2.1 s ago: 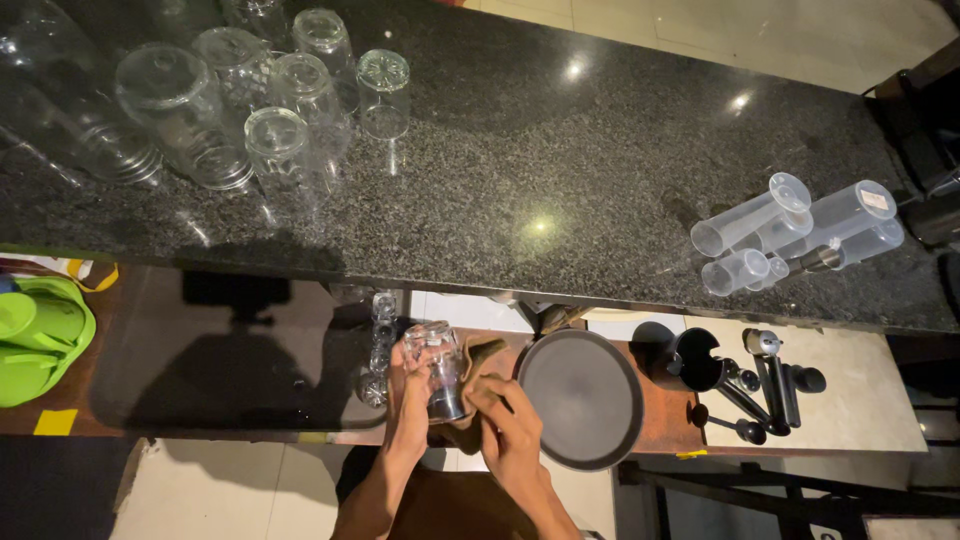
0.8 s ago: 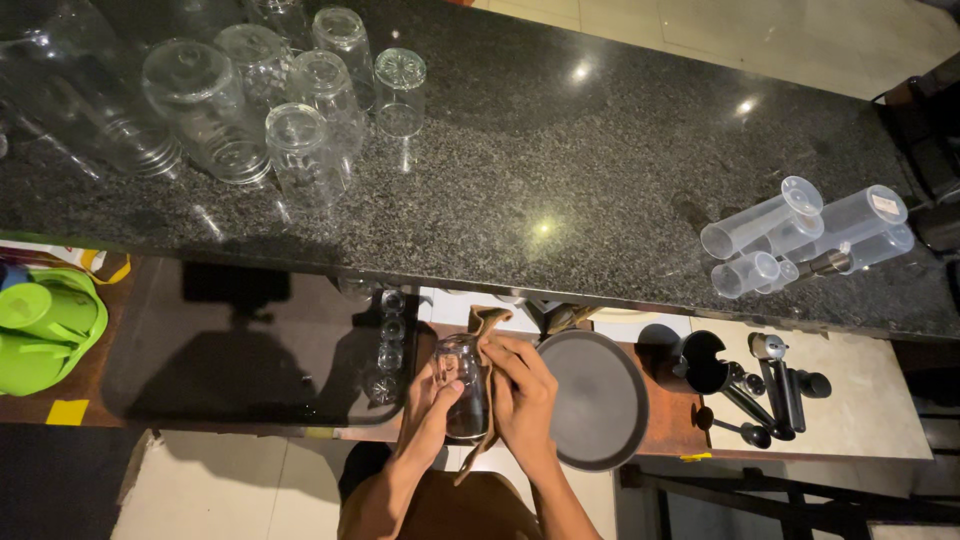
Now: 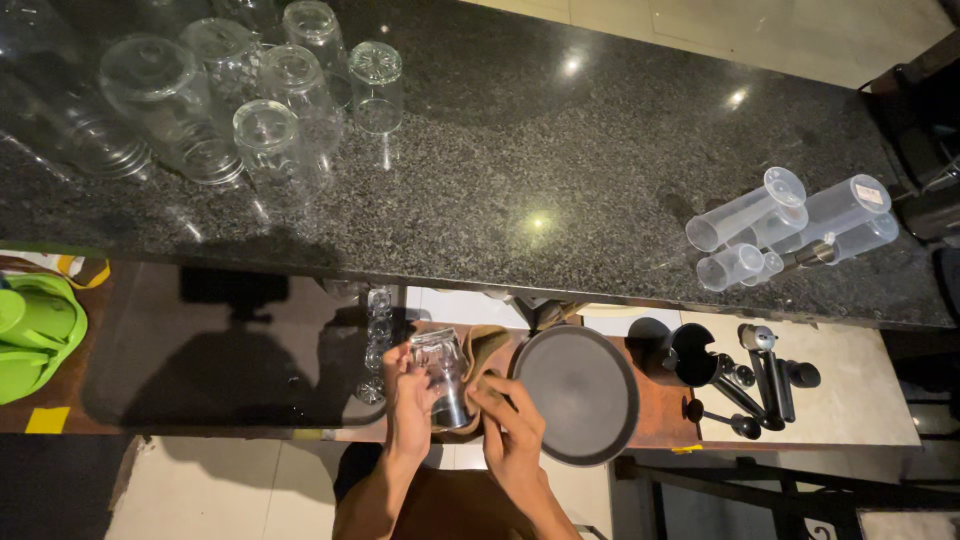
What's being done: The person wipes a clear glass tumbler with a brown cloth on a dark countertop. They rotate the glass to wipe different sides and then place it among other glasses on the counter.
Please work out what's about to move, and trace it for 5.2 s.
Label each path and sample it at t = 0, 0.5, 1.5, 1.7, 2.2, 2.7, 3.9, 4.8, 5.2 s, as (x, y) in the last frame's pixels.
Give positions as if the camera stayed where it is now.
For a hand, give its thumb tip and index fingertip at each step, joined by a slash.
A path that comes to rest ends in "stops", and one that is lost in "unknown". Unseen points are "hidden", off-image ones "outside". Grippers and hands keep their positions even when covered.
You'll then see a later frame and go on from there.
clear glass tumbler: (441, 380) (448, 384) (441, 382) (438, 378) (433, 379) (443, 388) (427, 378) (435, 383) (414, 370)
brown cloth: (478, 369) (484, 375) (470, 367) (472, 375) (477, 371) (466, 346) (473, 373) (461, 349) (460, 361)
left hand: (417, 372)/(416, 348) (450, 376)/(432, 356) (420, 363)/(422, 333) (412, 362)/(417, 331) (442, 371)/(422, 347) (440, 380)/(436, 352) (418, 362)/(424, 335) (438, 382)/(422, 329) (408, 365)/(399, 320)
right hand: (486, 404)/(475, 390) (492, 411)/(481, 393) (484, 379)/(475, 363) (484, 399)/(474, 382) (480, 417)/(469, 401) (481, 373)/(468, 350) (473, 423)/(461, 405) (472, 369)/(462, 351) (464, 406)/(449, 386)

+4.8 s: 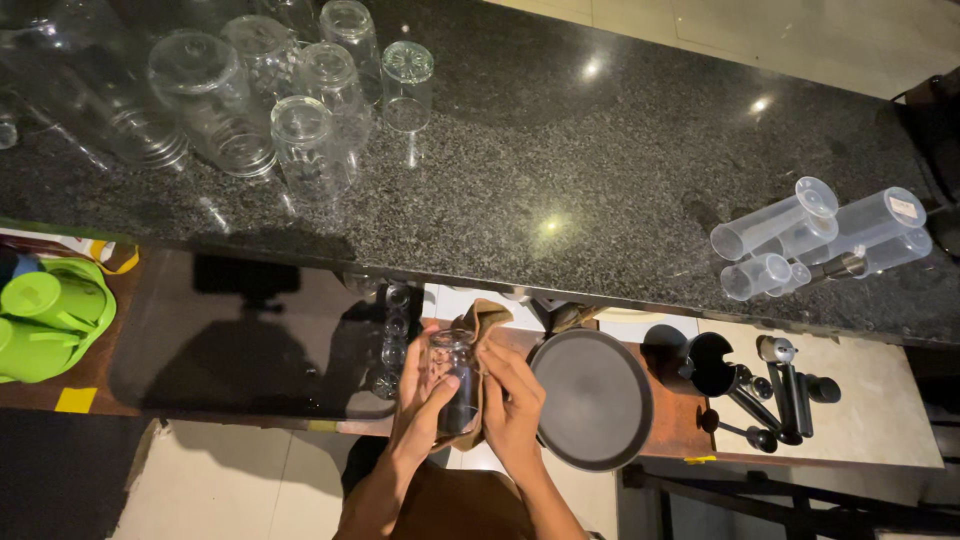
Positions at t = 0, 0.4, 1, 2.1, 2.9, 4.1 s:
clear glass tumbler: (451, 382) (431, 368) (437, 369) (439, 372) (458, 389) (466, 387)
brown cloth: (478, 349) (477, 361) (482, 358) (485, 373) (481, 355) (505, 347)
left hand: (454, 381)/(440, 328) (425, 363)/(417, 318) (440, 360)/(430, 328) (448, 371)/(428, 336) (462, 392)/(443, 349) (449, 383)/(452, 344)
right hand: (489, 370)/(480, 352) (480, 407)/(466, 387) (477, 413)/(462, 385) (493, 416)/(480, 397) (499, 371)/(488, 350) (505, 388)/(496, 367)

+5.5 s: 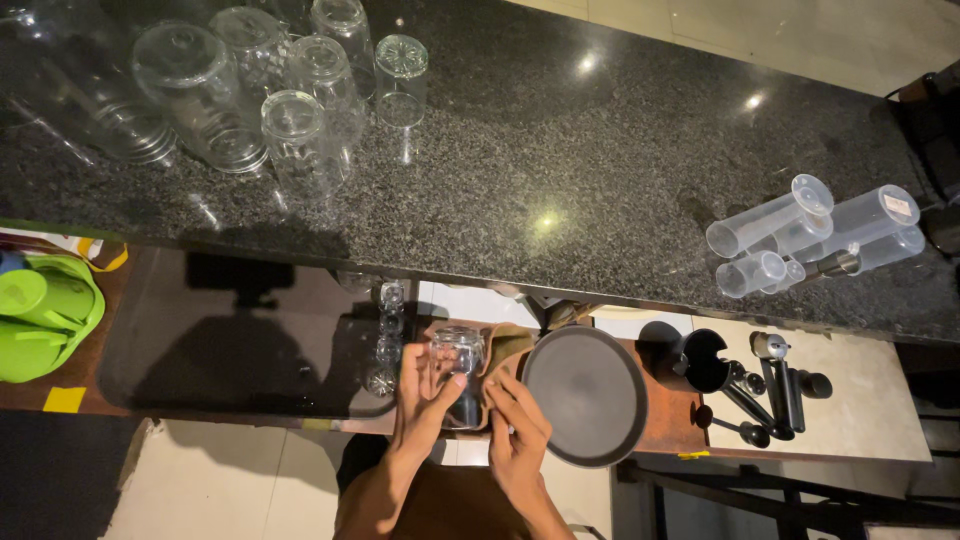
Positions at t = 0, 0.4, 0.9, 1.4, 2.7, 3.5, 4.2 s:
clear glass tumbler: (459, 378) (458, 382) (449, 376) (454, 382) (447, 374) (450, 373) (444, 364)
brown cloth: (497, 357) (484, 348) (477, 384) (491, 364) (487, 360) (480, 350) (484, 374)
left hand: (460, 380)/(438, 350) (459, 380)/(448, 353) (459, 373)/(444, 340) (463, 379)/(458, 346) (436, 366)/(435, 333) (468, 383)/(434, 321) (449, 370)/(421, 320)
right hand: (498, 405)/(492, 382) (496, 373)/(488, 355) (492, 389)/(484, 376) (497, 406)/(487, 384) (489, 398)/(481, 380) (491, 367)/(484, 343) (492, 406)/(482, 387)

